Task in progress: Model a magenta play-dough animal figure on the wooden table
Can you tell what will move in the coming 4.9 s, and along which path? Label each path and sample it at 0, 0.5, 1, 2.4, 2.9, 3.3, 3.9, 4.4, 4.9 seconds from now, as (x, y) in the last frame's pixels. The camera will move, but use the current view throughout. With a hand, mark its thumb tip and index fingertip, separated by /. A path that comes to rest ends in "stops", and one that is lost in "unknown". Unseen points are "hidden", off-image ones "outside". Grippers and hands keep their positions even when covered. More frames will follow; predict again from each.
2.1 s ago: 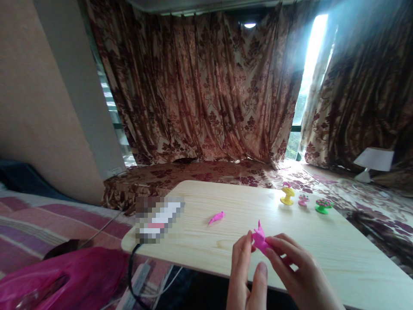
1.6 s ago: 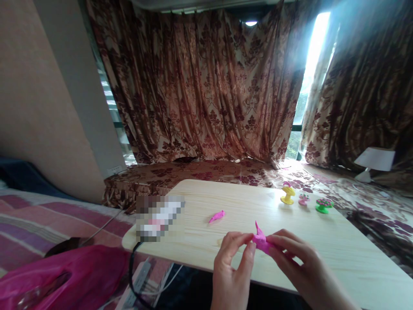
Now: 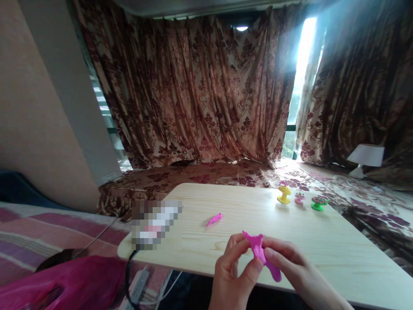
long magenta play-dough animal body: (263, 255) (248, 233) (250, 242) (253, 243) (244, 233) (242, 234) (256, 247) (258, 244) (263, 243)
left hand: (263, 259)/(262, 241) (248, 238)/(246, 230) (241, 233)/(242, 232) (246, 245)/(248, 234) (238, 256)/(247, 236) (235, 256)/(248, 238) (251, 247)/(252, 238) (247, 250)/(247, 238) (243, 245)/(240, 234)
right hand: (267, 249)/(254, 249) (257, 244)/(252, 233) (257, 254)/(251, 243) (257, 252)/(248, 231) (248, 263)/(244, 228) (247, 262)/(244, 227) (260, 259)/(254, 241) (265, 258)/(258, 245) (269, 254)/(265, 242)

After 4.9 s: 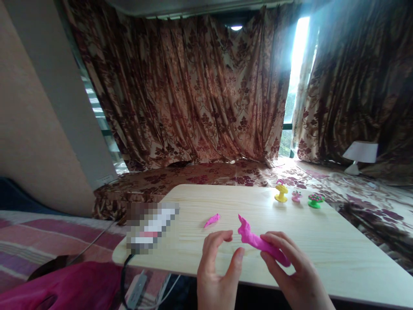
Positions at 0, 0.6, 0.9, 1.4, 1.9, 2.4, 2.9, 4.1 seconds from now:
long magenta play-dough animal body: (260, 244) (250, 234) (251, 237) (262, 236) (264, 236) (258, 232) stops
small magenta play-dough lump: (212, 220) (212, 220) (212, 220) (212, 220) (212, 220) (215, 219) (226, 238) (245, 275)
left hand: (240, 246)/(237, 235) (239, 253)/(241, 250) (246, 248)/(254, 245) (251, 235)/(256, 240) (252, 235)/(257, 240) (215, 212)/(218, 210) (228, 237)/(230, 236) (254, 270)/(254, 286)
right hand: (266, 254)/(262, 243) (259, 237)/(252, 231) (257, 239)/(251, 237) (276, 237)/(269, 235) (275, 239)/(267, 233) (275, 238)/(267, 226) (271, 262)/(262, 240) (256, 273)/(253, 281)

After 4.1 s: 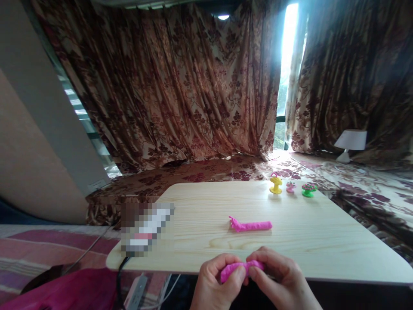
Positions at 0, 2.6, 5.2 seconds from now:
small magenta play-dough lump: (237, 270) (205, 222) (205, 222)
left hand: (246, 265)/(247, 280) (225, 249)/(240, 238) unknown
right hand: (248, 268)/(246, 275) (224, 255)/(224, 219) (215, 265)/(209, 240)

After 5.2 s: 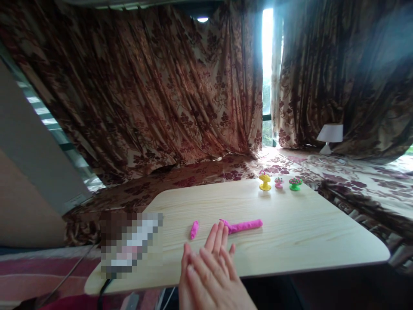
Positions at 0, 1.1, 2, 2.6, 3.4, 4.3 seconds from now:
thin magenta play-dough roll: hidden (269, 249) (263, 246) (262, 248) (262, 247) (262, 239)
right hand: (203, 276)/(194, 250) (284, 261)/(267, 246) (272, 266)/(263, 242) (273, 276)/(262, 249) (272, 273)/(262, 247) (275, 259)/(263, 240)

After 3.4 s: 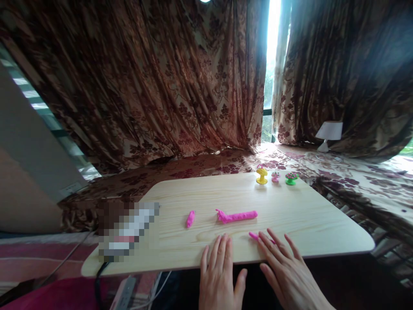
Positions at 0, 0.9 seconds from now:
right hand: (264, 261)/(255, 237) (267, 248)/(257, 231)

